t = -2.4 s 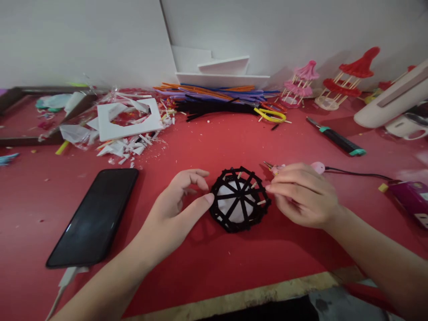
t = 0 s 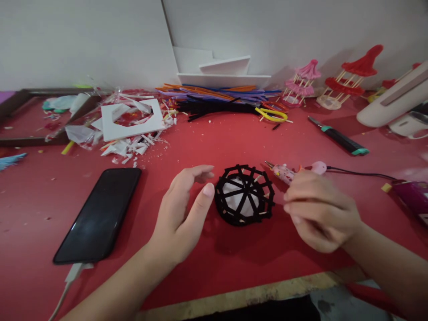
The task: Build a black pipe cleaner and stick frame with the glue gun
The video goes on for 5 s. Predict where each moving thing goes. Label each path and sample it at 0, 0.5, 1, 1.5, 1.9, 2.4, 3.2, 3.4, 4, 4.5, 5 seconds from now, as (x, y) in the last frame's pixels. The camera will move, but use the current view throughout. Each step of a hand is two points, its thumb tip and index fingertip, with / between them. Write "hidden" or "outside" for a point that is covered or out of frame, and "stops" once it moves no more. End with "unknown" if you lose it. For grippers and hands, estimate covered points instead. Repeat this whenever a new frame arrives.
black pipe cleaner and stick frame: (243, 194) (238, 198) (230, 188) (231, 186) (223, 181) (218, 183) stops
pink hot glue gun: (292, 175) (292, 175) (292, 175) (298, 180) (317, 196) (298, 205) stops
left hand: (210, 189)/(213, 170) (206, 188)/(207, 180) (218, 208)/(219, 179) (228, 207)/(234, 207) (226, 199)/(229, 205) (233, 204)/(233, 195) (240, 211)/(232, 180) (240, 212)/(234, 186) (243, 218)/(237, 196) stops
right hand: (293, 208)/(281, 212) (286, 199)/(271, 196) (279, 191)/(268, 187) (321, 178)/(301, 165) (307, 197)/(297, 183) (295, 200)/(281, 185) (291, 192)/(284, 188) (291, 191)/(285, 189) (290, 188)/(285, 189) (290, 193)/(286, 190) (292, 194)/(285, 189)

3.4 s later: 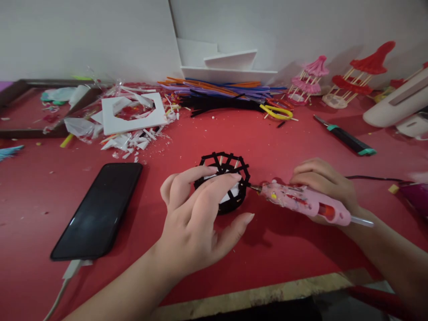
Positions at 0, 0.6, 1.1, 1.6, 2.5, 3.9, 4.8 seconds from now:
left hand: (245, 210)/(240, 183) (249, 216)/(244, 193) (250, 220)/(245, 193) (248, 218)/(246, 193) (249, 225)/(245, 193) (252, 227)/(250, 195) (255, 230)/(250, 193)
right hand: (296, 190)/(291, 187) (295, 187)/(291, 188) (296, 192)/(291, 188) (298, 192)/(291, 187) (304, 198)/(291, 185) (302, 194)/(288, 185) (300, 193)/(289, 183)

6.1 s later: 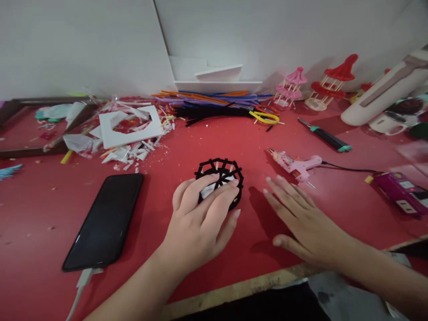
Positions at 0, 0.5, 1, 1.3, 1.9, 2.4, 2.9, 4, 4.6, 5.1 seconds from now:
black pipe cleaner and stick frame: (219, 183) (219, 183) (215, 185) (215, 188) (232, 194) (234, 194) (233, 196) (223, 182) (221, 188) (205, 180)
left hand: (231, 209)/(237, 194) (230, 209)/(236, 193) (219, 204)/(202, 169) (195, 180)/(192, 166) (214, 204)/(221, 193) (226, 213)/(229, 197) (227, 215)/(228, 199) (220, 205)/(194, 171) (215, 210)/(197, 176) (205, 188)/(184, 169)
right hand: (268, 255)/(259, 201) (267, 196)/(256, 183) (250, 189)/(233, 181) (247, 192)/(229, 188) (261, 194)/(247, 192) (260, 195)/(245, 193) (263, 194)/(249, 191) (268, 127)/(253, 118) (198, 54)/(192, 54) unknown

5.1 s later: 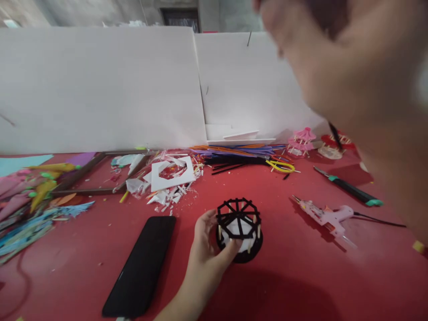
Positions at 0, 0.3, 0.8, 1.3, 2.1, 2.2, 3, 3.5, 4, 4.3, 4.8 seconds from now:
black pipe cleaner and stick frame: (239, 229) (242, 230) (249, 224) (249, 224) (249, 224) (249, 224) (249, 224) (250, 227) stops
long black pipe cleaner: (334, 133) (298, 250) (317, 246) (308, 251) (299, 253) (298, 251) (302, 242) stops
left hand: (235, 235)/(215, 212) (243, 236)/(223, 211) (233, 252)/(224, 238) (257, 256)/(251, 258) (258, 269)/(261, 274) (253, 260)/(253, 265) (253, 251)/(249, 245) (247, 247)/(248, 248) (250, 252)/(252, 250) stops
right hand: (272, 45)/(256, 67) (278, 247)/(265, 248) (275, 248)/(272, 252) (279, 256)/(273, 260) (276, 274)/(273, 279) (277, 267)/(275, 271) (272, 246)/(271, 251) (271, 250)/(271, 254) stops

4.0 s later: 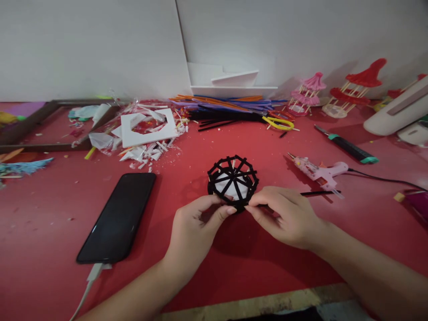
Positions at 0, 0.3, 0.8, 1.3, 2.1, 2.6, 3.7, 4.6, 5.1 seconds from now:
black pipe cleaner and stick frame: (233, 183) (232, 183) (232, 183) (230, 184) (238, 193) (232, 181) (252, 171) (240, 185) (238, 185)
long black pipe cleaner: (286, 198) (286, 197) (286, 198) (277, 199) (272, 192) (279, 165) hidden (254, 159) (254, 159)
left hand: (231, 207)/(233, 205) (233, 208)/(234, 203) (233, 208)/(234, 207) (224, 204)/(225, 208) (226, 203)/(222, 211) (226, 201)/(223, 196) (220, 179)/(211, 158) (245, 197)/(218, 168) (243, 197)/(217, 169)
right hand: (253, 208)/(252, 211) (253, 208)/(252, 213) (254, 207)/(253, 211) (263, 203)/(261, 207) (275, 192)/(275, 193) (302, 171)/(303, 176) (274, 175)/(264, 178) (264, 191)/(255, 187) (261, 192)/(256, 191)

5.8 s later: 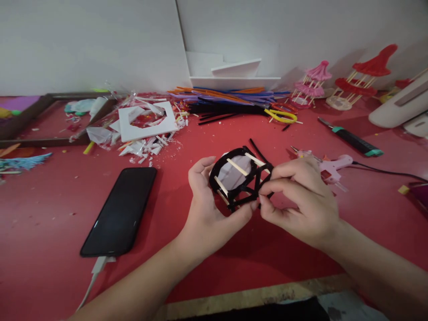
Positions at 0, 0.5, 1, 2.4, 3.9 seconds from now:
left hand: (257, 203)/(218, 165) (253, 199)/(219, 167) (251, 197)/(217, 162) (264, 203)/(211, 168) (251, 198)/(233, 164)
right hand: (263, 191)/(265, 197) (264, 188)/(263, 194) (270, 179)/(264, 183) (266, 182)/(264, 184) (276, 165)/(267, 147)

